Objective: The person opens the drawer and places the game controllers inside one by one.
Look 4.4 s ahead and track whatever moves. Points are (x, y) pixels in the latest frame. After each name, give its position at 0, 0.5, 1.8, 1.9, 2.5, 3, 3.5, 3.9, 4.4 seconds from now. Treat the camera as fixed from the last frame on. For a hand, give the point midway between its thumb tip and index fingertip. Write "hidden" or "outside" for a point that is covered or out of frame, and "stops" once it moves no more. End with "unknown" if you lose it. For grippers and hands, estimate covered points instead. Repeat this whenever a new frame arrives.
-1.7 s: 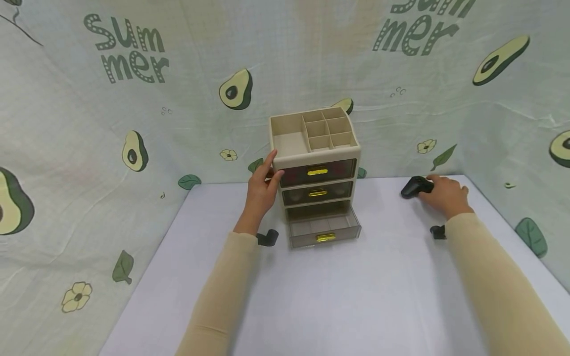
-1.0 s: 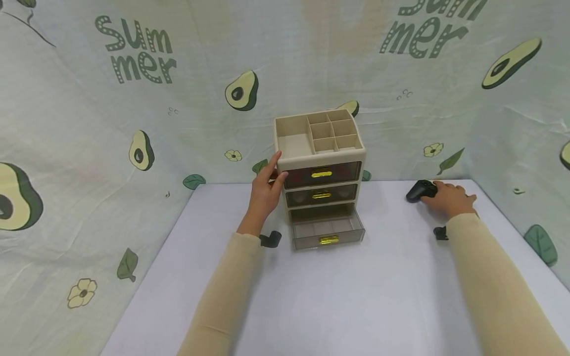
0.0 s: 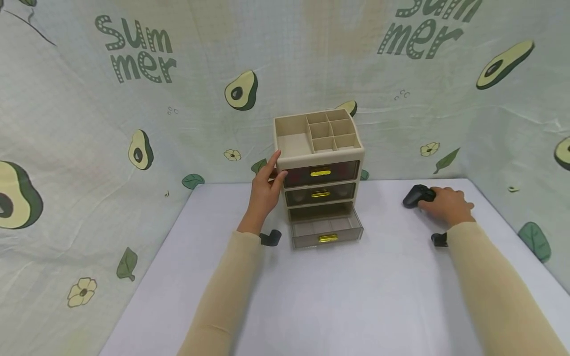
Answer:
black game controller: (433, 197) (429, 202) (409, 201) (408, 201) (393, 203) (381, 206) (368, 208) (360, 208) (351, 210)
right hand: (433, 198) (429, 200) (407, 200) (404, 200) (391, 202) (377, 205) (365, 207) (356, 208) (346, 208)

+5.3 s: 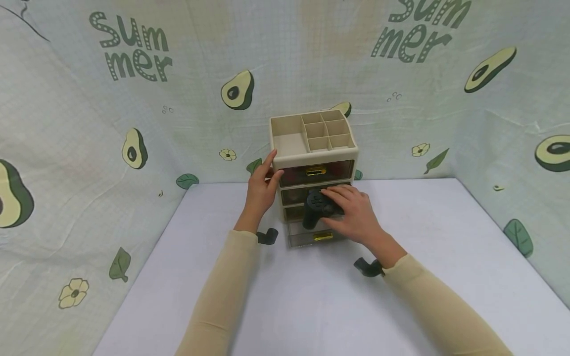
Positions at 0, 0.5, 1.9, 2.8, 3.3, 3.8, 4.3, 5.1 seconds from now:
black game controller: (329, 207) (320, 209) (316, 214) (315, 217) stops
right hand: (324, 207) (316, 210) (310, 217) (308, 220) (308, 223) (309, 225) (310, 222) (327, 220)

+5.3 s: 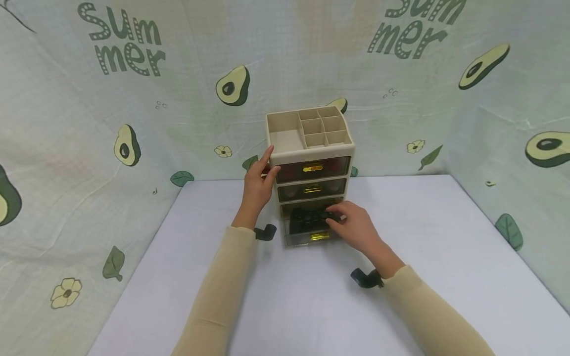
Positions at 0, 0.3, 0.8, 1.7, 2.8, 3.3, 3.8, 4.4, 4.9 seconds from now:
translucent drawer with gold handle: (318, 228) (318, 228) (318, 228) (319, 229) (316, 222) (314, 217) (312, 214) (311, 209) (311, 208)
right hand: (330, 218) (336, 225) (337, 234) (329, 240) (325, 228) (323, 222) (320, 216) (319, 210) (318, 206)

